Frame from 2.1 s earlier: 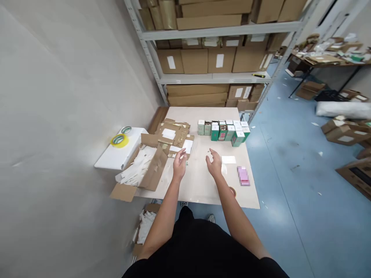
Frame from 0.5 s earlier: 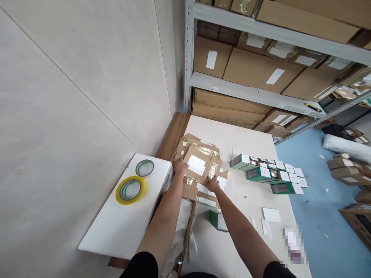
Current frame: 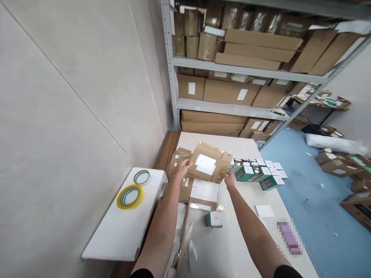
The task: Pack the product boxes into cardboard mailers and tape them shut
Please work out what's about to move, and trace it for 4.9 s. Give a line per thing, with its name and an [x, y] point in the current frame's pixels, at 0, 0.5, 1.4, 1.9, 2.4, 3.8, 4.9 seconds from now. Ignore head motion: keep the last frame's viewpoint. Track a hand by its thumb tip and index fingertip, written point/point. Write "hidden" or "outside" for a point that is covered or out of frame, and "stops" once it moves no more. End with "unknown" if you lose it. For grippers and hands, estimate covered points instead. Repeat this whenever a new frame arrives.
small brown cardboard mailer: [209, 164] [248, 183] [263, 272] [263, 271] [262, 266] [253, 258] [248, 249]
orange and blue tape dispenser: [290, 270] [290, 270] [290, 270] [290, 270] [290, 270] [290, 270] [280, 266]
left hand: [193, 163]/[193, 160] [218, 177]/[213, 168] [237, 263]/[226, 245] [241, 266]/[236, 255] [242, 269]/[237, 262] [239, 246]/[225, 236] [237, 243]/[229, 236]

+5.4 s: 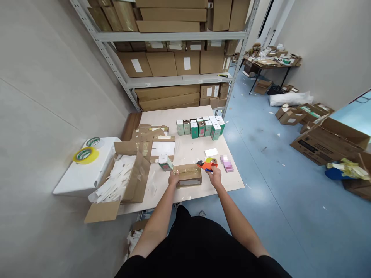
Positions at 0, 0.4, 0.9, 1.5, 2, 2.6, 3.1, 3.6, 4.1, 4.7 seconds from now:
orange and blue tape dispenser: [208, 164] [193, 171] [192, 168] [192, 168] [189, 172] [197, 173] [196, 171] [195, 172] [195, 173] [193, 173]
right hand: [207, 170]/[207, 170] [190, 177]/[190, 173] [191, 175]/[190, 170] [191, 174]/[190, 169] [188, 179]/[187, 174] [196, 180]/[195, 176] [195, 178]/[195, 175] unknown

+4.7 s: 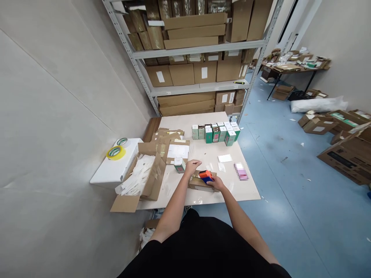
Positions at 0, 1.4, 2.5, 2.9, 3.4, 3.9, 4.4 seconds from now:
orange and blue tape dispenser: [206, 177] [208, 177] [204, 177] [203, 176] [204, 176] [231, 178] [232, 180]
left hand: [202, 162]/[202, 163] [191, 171]/[192, 173] unknown
right hand: [207, 183]/[208, 181] [209, 176]/[209, 175] [205, 176]/[207, 176] [204, 176]/[207, 177] [204, 175]/[211, 177] [231, 178]/[237, 177] [230, 180]/[234, 178]

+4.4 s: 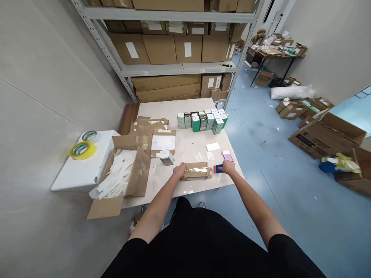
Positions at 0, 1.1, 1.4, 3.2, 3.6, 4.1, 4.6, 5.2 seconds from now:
small brown cardboard mailer: [197, 171] [196, 171] [196, 170] [193, 168] [194, 167] [194, 169] [194, 170] [187, 172]
left hand: [184, 179]/[187, 165] [189, 168]/[185, 163] [187, 168]/[185, 162] [181, 179]/[177, 169] [185, 169]/[183, 164] [185, 175]/[184, 175] [187, 180]/[186, 178] [177, 188]/[181, 188]
right hand: [218, 168]/[222, 166] [202, 169]/[206, 168] [203, 169]/[206, 169] [209, 166]/[210, 164] [206, 166]/[205, 164] [205, 169]/[208, 163] [201, 174]/[207, 164] [196, 169]/[197, 156]

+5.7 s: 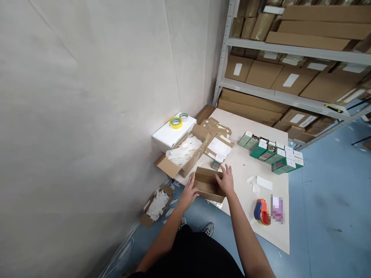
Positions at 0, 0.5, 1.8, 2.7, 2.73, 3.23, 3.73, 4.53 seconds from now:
small brown cardboard mailer: [210, 185] [191, 185] [224, 185] [239, 180] [238, 179] [234, 179] [234, 179] [238, 182]
green and white product box: [217, 162] [217, 162] [217, 162] [217, 162] [217, 162] [210, 159] [218, 149] [236, 182]
handful of white packing strips: hidden hidden [220, 184] [227, 181] [227, 181] [231, 180] hidden hidden
left hand: [196, 194]/[197, 194] [183, 194]/[183, 193] [211, 193]/[212, 192] [218, 172]/[221, 170] [217, 169]/[220, 168] [210, 156]/[209, 151] [210, 145]/[210, 139] [228, 175]/[231, 166]
right hand: [217, 175]/[220, 166] [183, 159]/[182, 150] [227, 184]/[227, 177] [230, 162]/[228, 161] [229, 161]/[227, 160] [217, 155]/[212, 157] unknown

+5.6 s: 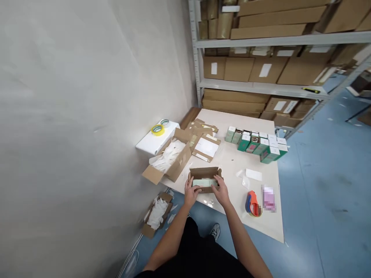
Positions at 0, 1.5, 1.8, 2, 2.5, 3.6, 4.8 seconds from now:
small brown cardboard mailer: [205, 180] [181, 176] [181, 177] [182, 178] [191, 175] [216, 186] [216, 182]
green and white product box: [204, 183] [185, 178] [184, 178] [185, 180] [194, 177] [215, 186] [216, 180]
handful of white packing strips: hidden hidden [172, 158] [171, 157] [186, 150] [216, 183] hidden
left hand: [200, 189]/[201, 189] [183, 184]/[185, 183] [184, 184]/[185, 182] [183, 185]/[185, 184] [190, 182]/[192, 180] [205, 186]/[200, 174] [207, 179]/[206, 166]
right hand: [212, 185]/[213, 177] [173, 156]/[174, 156] [173, 159]/[172, 159] [171, 158]/[171, 158] [188, 153]/[187, 148] [228, 191]/[234, 180] [227, 188]/[234, 183]

